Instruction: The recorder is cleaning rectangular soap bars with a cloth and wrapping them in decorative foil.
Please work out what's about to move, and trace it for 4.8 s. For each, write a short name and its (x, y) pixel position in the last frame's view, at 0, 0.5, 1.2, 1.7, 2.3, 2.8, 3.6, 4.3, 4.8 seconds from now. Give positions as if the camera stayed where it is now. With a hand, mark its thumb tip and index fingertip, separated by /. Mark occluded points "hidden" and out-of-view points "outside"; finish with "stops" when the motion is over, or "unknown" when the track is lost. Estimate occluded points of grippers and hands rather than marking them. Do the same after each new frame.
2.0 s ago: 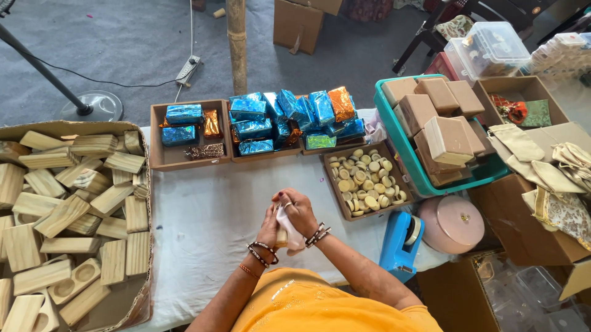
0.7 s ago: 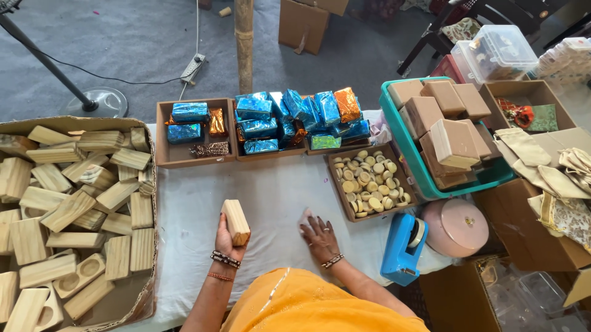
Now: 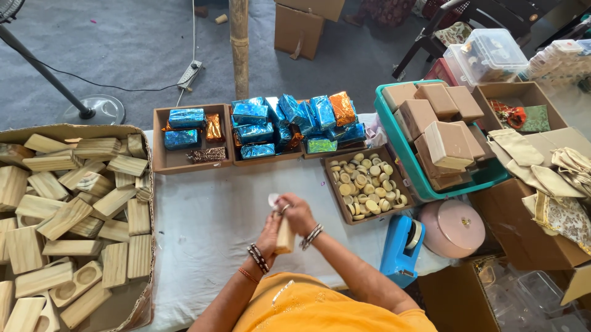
pale wooden block with swivel lid: (285, 234) (280, 242) (286, 216) (272, 214) (274, 219) (299, 233) (289, 224) (277, 213) (298, 226)
small pinkish-white cloth: (275, 201) (281, 202) (310, 204) (266, 219) (292, 218) (301, 196) (295, 198) (299, 223) (298, 193)
left hand: (275, 215)/(280, 208) (274, 214)/(280, 207) (278, 218)/(258, 206) (260, 212)/(264, 200) (268, 211)/(262, 201) (303, 242)/(294, 212) (284, 208)/(289, 204) (273, 204)/(263, 198) (302, 218)/(295, 202)
right hand: (280, 201)/(276, 202) (278, 224)/(267, 219) (305, 198)/(300, 195) (271, 247)/(256, 230) (296, 205)/(280, 212) (299, 191)/(297, 190) (303, 192)/(294, 196) (305, 208)/(289, 210) (304, 194)/(299, 188)

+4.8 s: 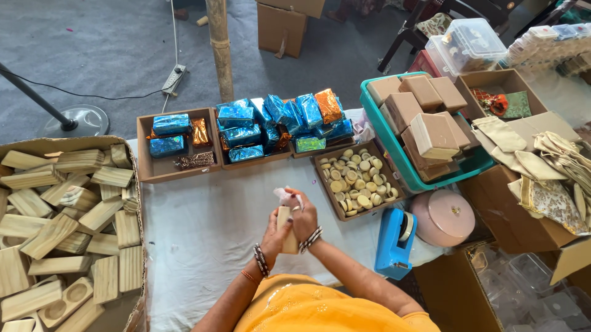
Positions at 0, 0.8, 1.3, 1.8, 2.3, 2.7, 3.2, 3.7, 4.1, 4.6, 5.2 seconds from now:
pale wooden block with swivel lid: (287, 230) (266, 215) (287, 225) (268, 218) (273, 229) (268, 220) (274, 236) (280, 232) (253, 211) (282, 228) (274, 234)
small pinkish-white cloth: (285, 196) (285, 216) (294, 198) (262, 226) (288, 211) (288, 213) (271, 209) (278, 204) (274, 233) (284, 202) (271, 206)
left hand: (291, 221)/(283, 206) (264, 208)/(258, 197) (286, 230)/(267, 214) (253, 215)/(264, 207) (272, 216)/(273, 210) (264, 215)/(247, 209) (269, 217)/(279, 213) (272, 219)/(275, 208) (247, 209)/(232, 194) (287, 235)/(279, 208) (265, 217)/(274, 211)
right hand: (292, 197)/(286, 191) (291, 202)/(279, 204) (293, 194)/(291, 194) (263, 248)/(253, 234) (292, 201)/(282, 207) (287, 207)/(283, 204) (269, 220)/(268, 208) (286, 197)/(277, 203) (276, 221)/(269, 215) (286, 199)/(283, 200) (270, 216)/(263, 210)

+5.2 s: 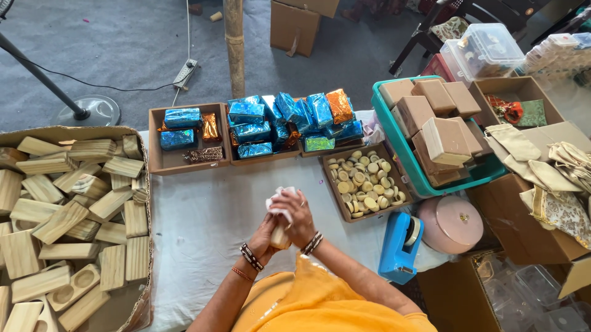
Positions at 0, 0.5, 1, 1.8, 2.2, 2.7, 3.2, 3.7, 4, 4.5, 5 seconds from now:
pale wooden block with swivel lid: (281, 232) (264, 206) (288, 219) (287, 230) (273, 214) (288, 225) (290, 209) (275, 207) (278, 209) (294, 229) (283, 218)
small pinkish-white cloth: (280, 204) (283, 228) (294, 193) (282, 201) (295, 215) (297, 195) (276, 212) (295, 208) (298, 206) (306, 207) (297, 189)
left hand: (272, 215)/(282, 209) (263, 208)/(245, 191) (289, 231)/(271, 201) (282, 215)/(284, 206) (264, 207)/(250, 205) (290, 223)/(291, 211) (273, 216)/(281, 215) (273, 213)/(266, 200) (274, 216)/(257, 197) (284, 224)/(281, 208) (279, 215)/(281, 204)
right hand: (278, 214)/(271, 207) (282, 220)/(277, 212) (292, 196)/(292, 190) (295, 194)/(285, 200) (289, 212)/(283, 207) (302, 196)/(298, 192) (273, 224)/(269, 215) (301, 201)/(291, 208) (290, 214)/(287, 206) (300, 214)/(301, 210) (304, 198)/(304, 195)

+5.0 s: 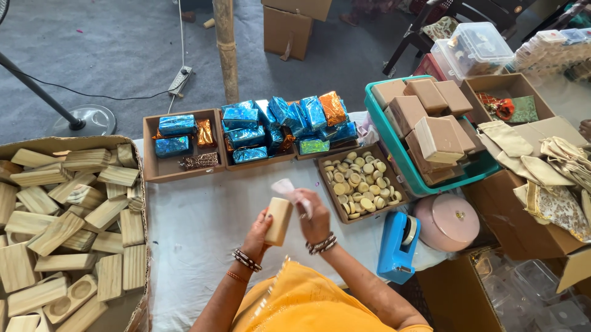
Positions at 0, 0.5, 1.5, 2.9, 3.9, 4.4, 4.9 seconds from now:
pale wooden block with swivel lid: (277, 221) (291, 231) (283, 227) (283, 215) (273, 227) (282, 228) (282, 217)
small pinkish-white cloth: (289, 192) (289, 202) (288, 204) (302, 193) (284, 208) (298, 211) (301, 199)
left hand: (273, 218)/(275, 208) (283, 223)/(291, 217) (290, 229)/(286, 212) (271, 222)/(270, 213) (268, 215)/(268, 201) (277, 218)/(277, 206) (275, 225)/(262, 206)
right hand: (296, 201)/(297, 198) (304, 193)/(295, 201) (281, 209)/(283, 197) (302, 196)/(296, 189) (297, 219)/(283, 209) (305, 200)/(296, 209) (297, 200)/(295, 196)

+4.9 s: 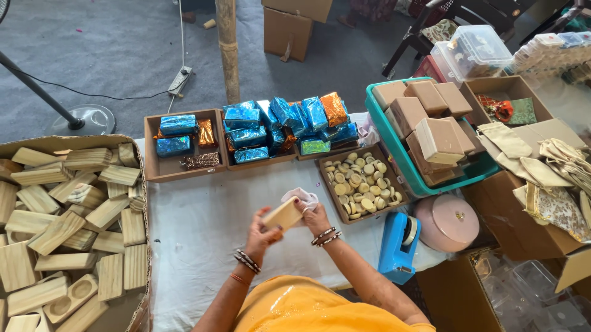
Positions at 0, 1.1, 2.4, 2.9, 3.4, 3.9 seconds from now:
pale wooden block with swivel lid: (283, 217) (279, 224) hidden hidden (287, 236) hidden
small pinkish-white cloth: (301, 198) (296, 207) (276, 215) (271, 216) (296, 203) (284, 203)
left hand: (276, 225)/(262, 206) (272, 219)/(277, 209) (270, 219)/(282, 212) (265, 216)/(272, 205) (285, 221)/(291, 214) (263, 211)/(277, 200)
right hand: (297, 199)/(295, 196) (299, 198)/(289, 203) (265, 231)/(256, 216) (270, 229)/(267, 214) (302, 194)/(295, 199) (271, 229)/(266, 208)

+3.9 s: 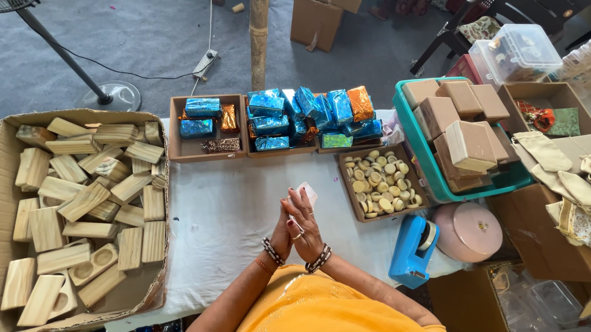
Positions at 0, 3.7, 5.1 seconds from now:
small pinkish-white cloth: (305, 196) (345, 232) (345, 232)
right hand: (290, 221)/(286, 199) (309, 245)/(300, 221) (327, 237)/(328, 218)

